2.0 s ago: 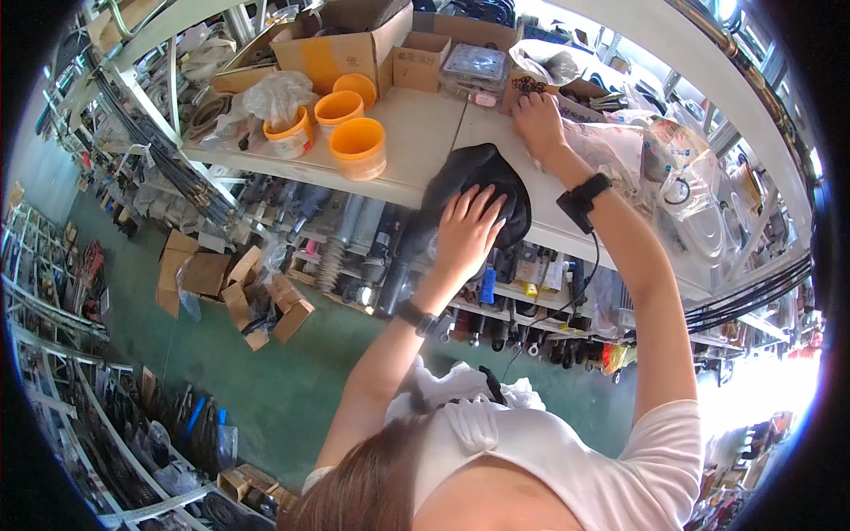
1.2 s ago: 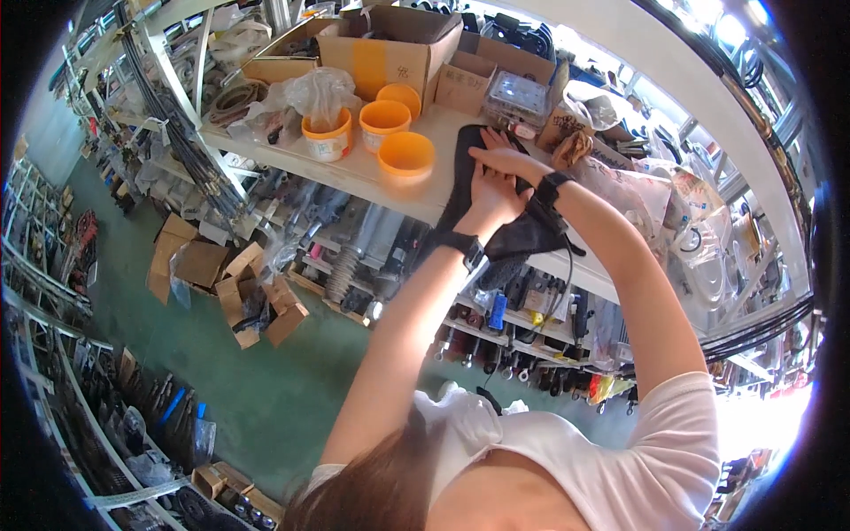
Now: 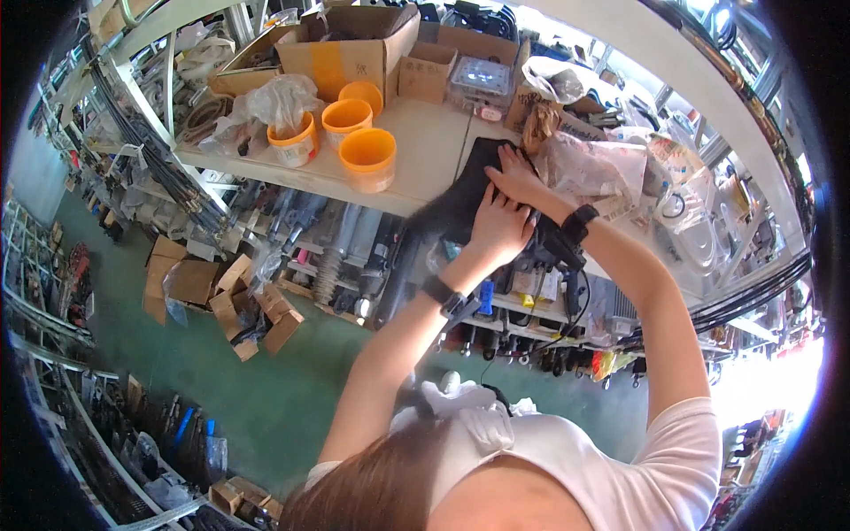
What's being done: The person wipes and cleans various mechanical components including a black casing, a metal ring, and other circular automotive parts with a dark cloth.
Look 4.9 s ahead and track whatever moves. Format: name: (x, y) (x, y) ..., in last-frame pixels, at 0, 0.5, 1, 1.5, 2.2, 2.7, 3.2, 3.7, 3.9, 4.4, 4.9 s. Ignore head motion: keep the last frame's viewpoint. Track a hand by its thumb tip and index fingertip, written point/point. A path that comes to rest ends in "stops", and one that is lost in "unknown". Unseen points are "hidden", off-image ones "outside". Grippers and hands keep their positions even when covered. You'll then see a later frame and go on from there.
black cloth: (467, 196) (430, 184) (448, 210) (446, 166) (466, 188) (462, 190) (466, 188) (475, 191) (449, 210) (447, 194) (442, 191)
orange plastic tub: (368, 159) (368, 159) (368, 159) (368, 159) (425, 124) (509, 146) (510, 128) stops
orange tub with white label: (347, 121) (347, 121) (347, 121) (347, 121) (347, 121) (347, 121) (347, 121) (349, 123) (374, 120) (520, 184) (507, 158)
left hand: (530, 223)/(523, 206) (482, 188)/(471, 170) (487, 234)/(482, 220) (483, 223)/(472, 190) (488, 214)/(472, 189) (484, 223)/(469, 199) (485, 235)/(486, 211) (483, 250)/(493, 226) (482, 245)/(488, 222) (451, 238)/(457, 212) (449, 238)/(454, 214)
right hand: (480, 170)/(500, 147) (421, 149)/(425, 125) (456, 205)/(438, 180) (347, 220)/(321, 164) (430, 132)/(431, 116) (510, 154)/(510, 129) (454, 142)/(456, 109) (377, 155)/(381, 139) (411, 157)/(413, 143) (534, 224)/(536, 211) (518, 193)/(523, 173)

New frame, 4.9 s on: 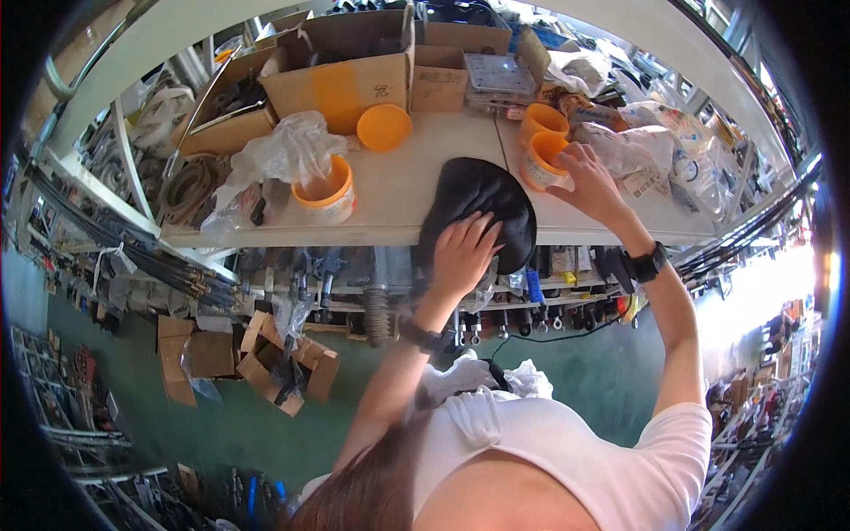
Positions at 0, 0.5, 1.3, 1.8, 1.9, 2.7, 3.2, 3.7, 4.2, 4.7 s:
black cloth: (478, 203) (482, 218) (477, 204) (471, 204) (473, 205) (490, 199) (481, 200) (500, 180) (502, 191) (498, 183)
orange tub with a plastic bag inside: (324, 190) (319, 196) (612, 206) (594, 198) (597, 199) (584, 195) stops
orange round lid: (384, 127) (384, 127) (384, 127) (384, 127) (384, 127) (384, 127) (390, 132) (325, 155) stops
left hand: (498, 249)/(497, 225) (507, 245)/(504, 226) (492, 246)/(490, 221) (494, 245)/(492, 221) (497, 246)/(495, 222) (517, 245)/(514, 221) (515, 246)/(516, 230) (501, 242)/(510, 225) (505, 250)/(508, 216) (498, 252)/(501, 230)
right hand: (552, 189)/(553, 167) (346, 204)/(343, 188) (620, 233)/(619, 216) (605, 220)/(609, 197) (603, 218)/(606, 199) (457, 129)/(463, 100) (416, 130)/(428, 122) (339, 150)/(347, 135) (312, 179)/(332, 141) (324, 176)/(337, 133)

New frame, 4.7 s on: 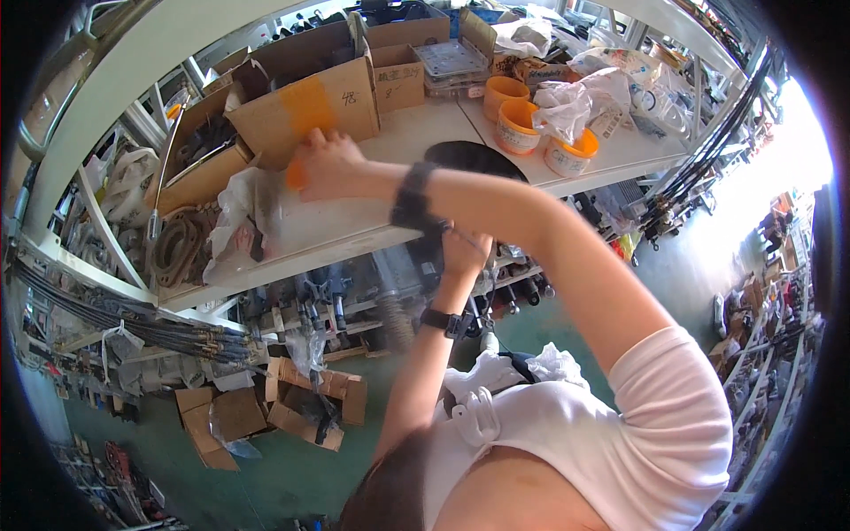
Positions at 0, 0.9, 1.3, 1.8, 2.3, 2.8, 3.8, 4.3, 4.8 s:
black cloth: (475, 161) (473, 178) (448, 191) (428, 165) (440, 170) (445, 189) (431, 164) (452, 161) (440, 187)
orange round lid: (299, 173) (500, 83) (513, 82) stops
orange round lid: (295, 179) (501, 87) (513, 86) stops
left hand: (495, 226)/(490, 204) (500, 215)/(500, 193) (507, 216)/(498, 192) (476, 185)/(444, 162) (477, 186)/(460, 173) (487, 201)/(472, 184) (459, 185)/(448, 172) (480, 183)/(467, 174) (483, 203)/(474, 195)
right hand: (307, 199)/(308, 154) (486, 88)/(502, 58) (440, 205)/(433, 164) (391, 151)/(396, 121) (397, 150)/(395, 121) (421, 167)/(403, 142) (383, 139)/(384, 114) (400, 144)/(393, 122) (419, 172)/(405, 142)

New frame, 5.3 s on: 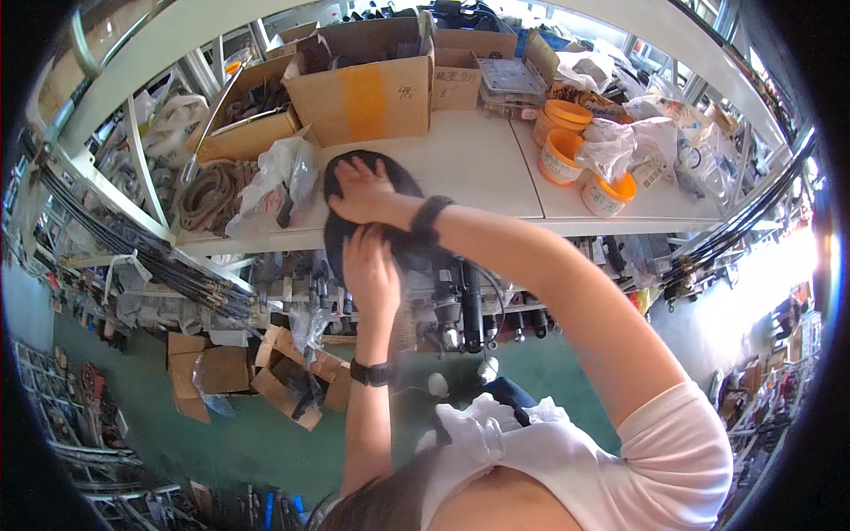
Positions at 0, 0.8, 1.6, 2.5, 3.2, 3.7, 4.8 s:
black cloth: (375, 223) (471, 211) (391, 202) (463, 207) (457, 185) (392, 230) (410, 201)
left hand: (385, 245)/(379, 228) (512, 233)/(505, 220) (417, 234)/(412, 219) (502, 239)/(501, 224) (466, 219)/(462, 209) (382, 254)/(379, 242) (433, 244)/(423, 222)
right hand: (331, 203)/(340, 171) (448, 190)/(446, 159) (379, 172)/(398, 142) (458, 176)/(461, 149) (431, 150)/(450, 132) (356, 213)/(357, 183) (400, 179)/(413, 149)

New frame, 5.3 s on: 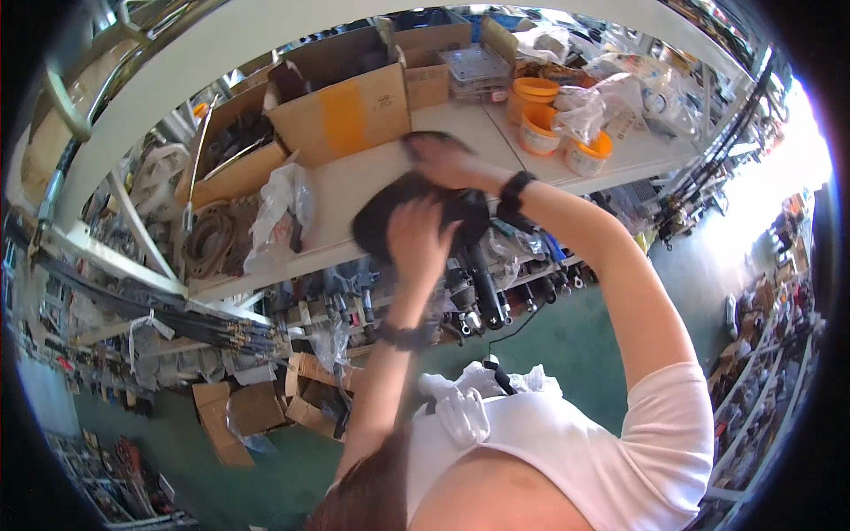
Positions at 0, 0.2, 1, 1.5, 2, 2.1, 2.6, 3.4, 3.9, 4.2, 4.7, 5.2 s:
black cloth: (418, 196) (467, 191) (367, 238) (412, 235) (396, 248) (398, 248) (386, 247) (372, 251) (501, 233) (494, 232) (421, 245) (405, 247)
left hand: (454, 225)/(438, 207) (504, 227)/(497, 202) (398, 269)/(387, 244) (427, 279)/(413, 245) (412, 278)/(398, 257) (411, 279)/(397, 256) (410, 280)/(394, 259) (403, 280)/(381, 258) (516, 291)/(512, 262) (509, 286)/(503, 260) (448, 286)/(440, 268) (456, 293)/(445, 275)
right hand: (420, 168)/(415, 150) (485, 166)/(481, 140) (372, 221)/(350, 207) (384, 208)/(368, 184) (345, 239)/(329, 221) (346, 240)/(329, 221) (339, 239)/(324, 215) (331, 234)/(320, 212) (485, 205)/(481, 179) (462, 197)/(455, 172) (375, 223)/(355, 205) (363, 210)/(350, 190)

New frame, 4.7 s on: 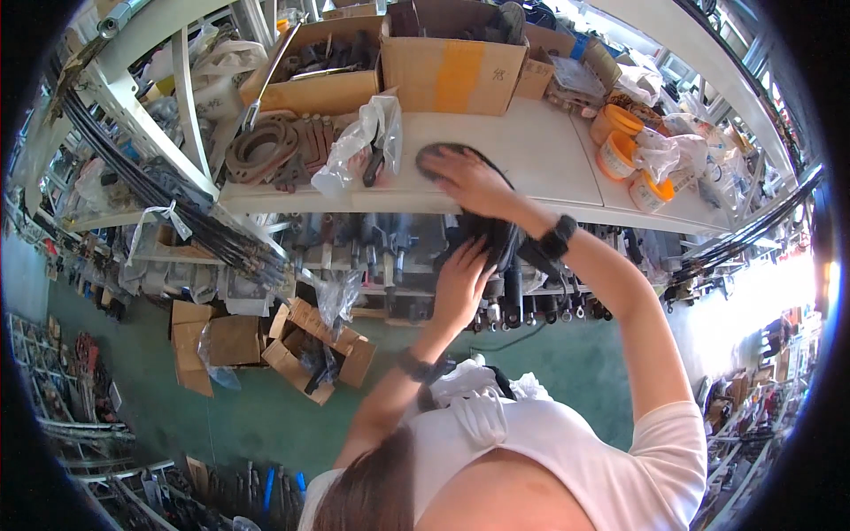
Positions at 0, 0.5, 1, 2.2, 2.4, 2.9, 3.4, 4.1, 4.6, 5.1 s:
black cloth: (478, 223) (462, 219) (455, 226) (483, 172) (470, 163) (486, 161) (463, 190) (470, 175) (465, 171) (442, 168)
clear plastic bag with dark parts: (363, 146) (363, 146) (363, 146) (363, 146) (363, 146) (363, 146) (385, 134) (523, 115) (542, 130) (579, 149)
left hand: (490, 270)/(488, 251) (497, 279)/(492, 259) (447, 241)/(430, 229) (461, 146)/(453, 142) (500, 171)/(477, 135) (505, 185)/(486, 152) (528, 199)/(512, 152) (510, 182)/(499, 155) (503, 180)/(488, 151) (470, 153)/(420, 134)
right hand: (440, 187)/(425, 164) (433, 170)/(423, 148) (440, 198)/(425, 179) (520, 110)/(507, 108) (506, 140)/(503, 115) (427, 164)/(392, 128) (388, 173)/(360, 147) (541, 136)/(535, 113) (556, 152)/(547, 132) (516, 202)/(500, 167)

